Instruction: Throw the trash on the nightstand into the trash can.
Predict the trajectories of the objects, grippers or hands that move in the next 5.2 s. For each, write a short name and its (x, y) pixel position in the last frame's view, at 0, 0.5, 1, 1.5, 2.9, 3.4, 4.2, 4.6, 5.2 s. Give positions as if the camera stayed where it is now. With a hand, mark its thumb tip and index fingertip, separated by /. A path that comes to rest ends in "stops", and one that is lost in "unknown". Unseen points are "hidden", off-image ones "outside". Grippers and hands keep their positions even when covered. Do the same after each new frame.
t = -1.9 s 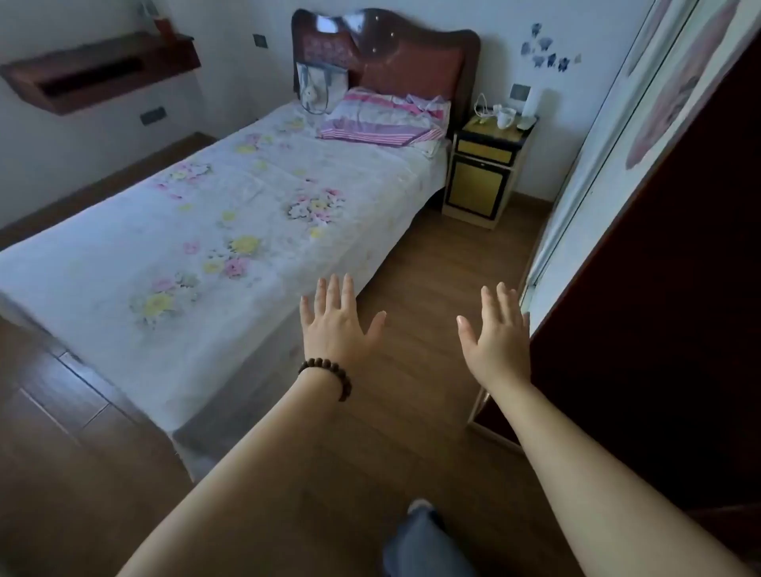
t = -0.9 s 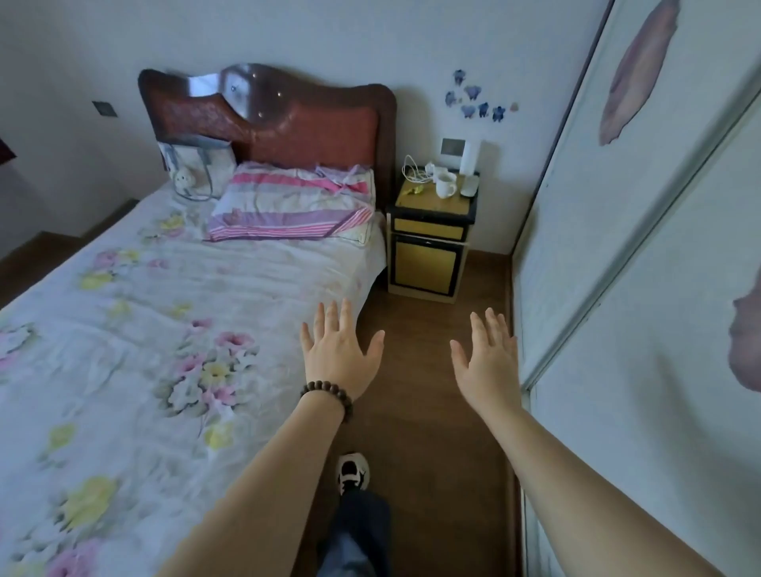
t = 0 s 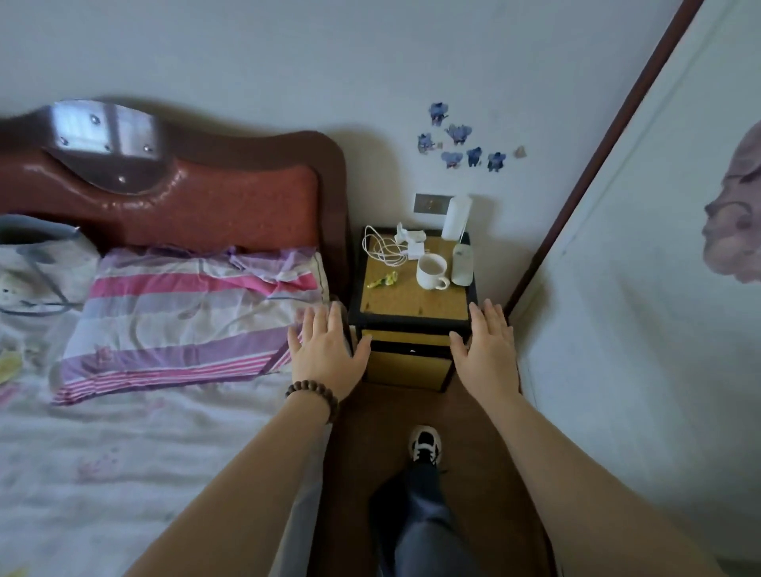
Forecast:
yellow crumpled wrapper: (384, 281) (384, 281) (384, 281) (378, 263) (288, 216) outside hidden hidden hidden
white crumpled tissue: (409, 236) (409, 236) (409, 236) (405, 233) (340, 182) (178, 487) hidden hidden hidden
left hand: (366, 332)/(332, 298) (392, 233)/(365, 216) (396, 279)/(378, 267) (387, 263)/(374, 257) (306, 209)/(281, 209) outside unknown
right hand: (455, 332)/(474, 304) (445, 228)/(455, 211) (431, 246)/(438, 233) (413, 233)/(411, 222) (335, 182)/(334, 179) (196, 510)/(215, 467) unknown

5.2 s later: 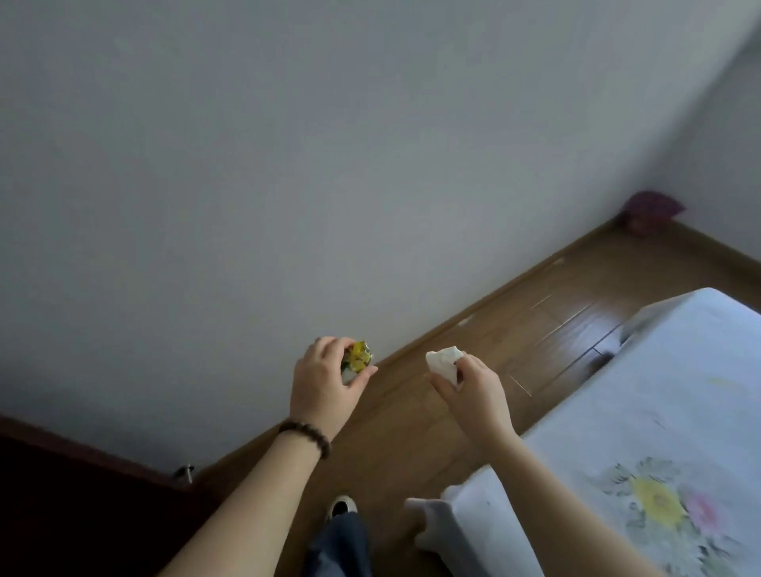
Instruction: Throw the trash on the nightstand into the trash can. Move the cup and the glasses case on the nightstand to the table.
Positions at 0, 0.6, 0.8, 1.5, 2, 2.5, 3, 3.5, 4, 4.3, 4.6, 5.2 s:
yellow crumpled wrapper: (358, 356) (474, 234) (536, 215) (653, 142) (684, 109) (701, 130) (673, 173) (685, 157) hidden hidden hidden hidden
white crumpled tissue: (445, 363) (517, 253) (577, 230) (698, 143) (740, 101) (757, 118) (705, 164) (688, 161) hidden hidden hidden hidden
left hand: (374, 367)/(354, 347) (480, 240)/(475, 224) (543, 220)/(539, 207) (660, 142)/(655, 135) (695, 105)/(684, 105) (706, 131)/(699, 128) (684, 170)/(665, 173) (684, 160)/(670, 158) outside outside outside outside
right hand: (430, 374)/(448, 379) (502, 262)/(519, 260) (562, 240)/(576, 241) (684, 154)/(693, 158) (727, 114)/(734, 119) (742, 131)/(749, 133) (695, 172)/(699, 174) (696, 168)/(705, 170) outside outside outside (710, 178)/(693, 189)

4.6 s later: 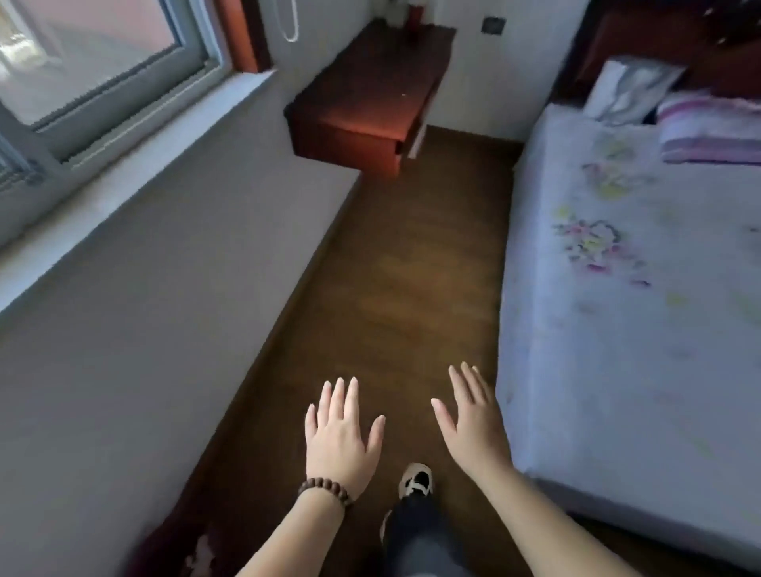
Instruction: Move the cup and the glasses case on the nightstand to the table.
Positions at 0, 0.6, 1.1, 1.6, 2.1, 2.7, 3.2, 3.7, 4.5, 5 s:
left hand: (381, 412)/(352, 373) outside outside outside outside outside outside outside outside outside
right hand: (436, 397)/(452, 365) outside outside outside outside outside outside outside outside outside

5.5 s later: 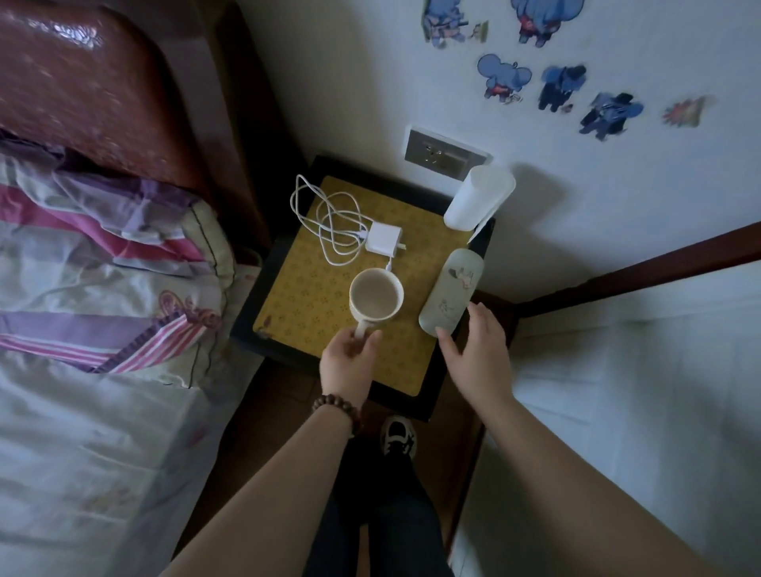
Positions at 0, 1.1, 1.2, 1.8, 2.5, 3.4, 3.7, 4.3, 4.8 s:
white mug: (376, 296) (248, 268) (168, 276) outside hidden hidden hidden hidden hidden
pale green glasses case: (451, 292) (379, 269) (323, 266) outside hidden hidden hidden hidden hidden
left hand: (378, 331)/(374, 341) (200, 307)/(216, 329) (103, 335)/(130, 356) outside unknown
right hand: (437, 327)/(471, 300) (370, 312)/(406, 239) (320, 317)/(349, 228) outside unknown

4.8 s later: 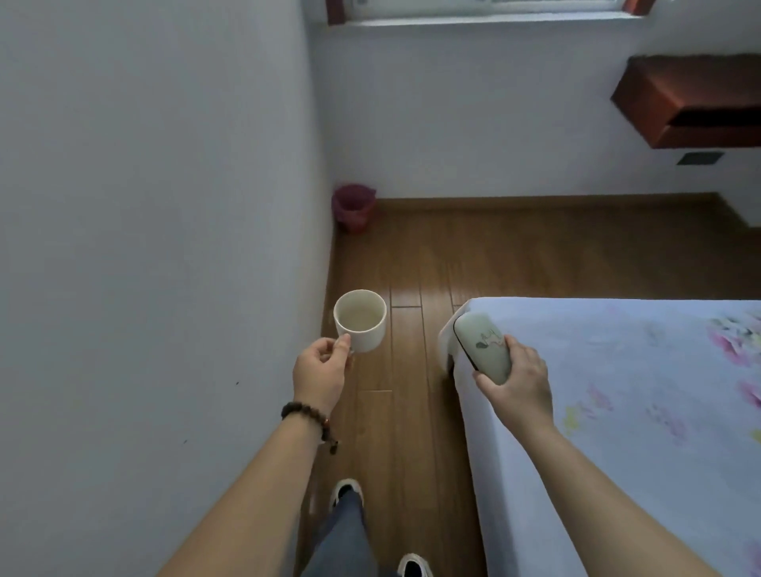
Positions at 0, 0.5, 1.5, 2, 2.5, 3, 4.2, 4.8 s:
white mug: (360, 319) (405, 154) (638, 74) outside outside outside outside outside
pale green glasses case: (483, 346) (483, 194) (668, 122) outside outside outside outside outside
left hand: (346, 336)/(350, 352) (396, 166)/(394, 179) (627, 73)/(616, 88) (759, 50)/(749, 63) outside outside outside outside
right hand: (476, 372)/(505, 335) (474, 219)/(507, 203) (647, 138)/(686, 134) outside outside outside outside outside

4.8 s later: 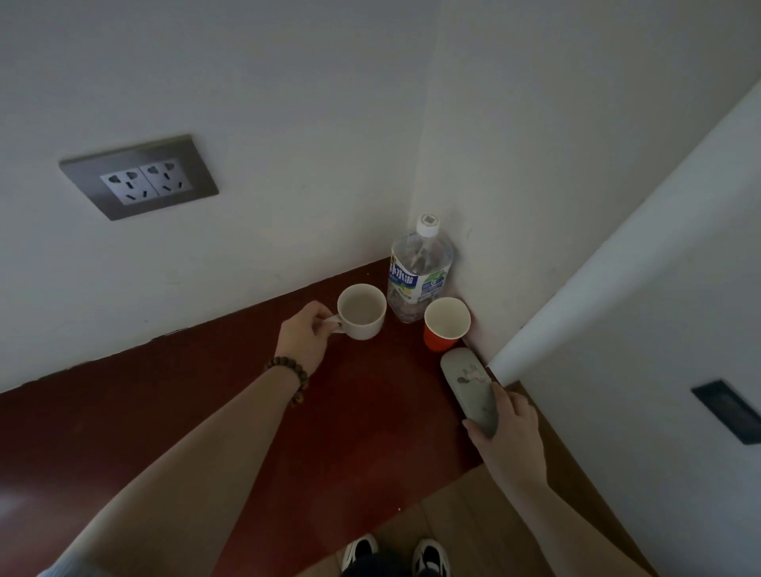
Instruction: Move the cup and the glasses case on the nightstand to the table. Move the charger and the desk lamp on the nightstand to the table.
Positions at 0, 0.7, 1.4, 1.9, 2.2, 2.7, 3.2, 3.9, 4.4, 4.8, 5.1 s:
pale green glasses case: (471, 388) (473, 388) (489, 425) hidden hidden hidden hidden hidden hidden hidden hidden
left hand: (333, 321)/(332, 323) (329, 334)/(307, 313) outside outside unknown
right hand: (464, 417)/(496, 380) (465, 402)/(493, 369) (312, 506)/(310, 449) outside outside unknown

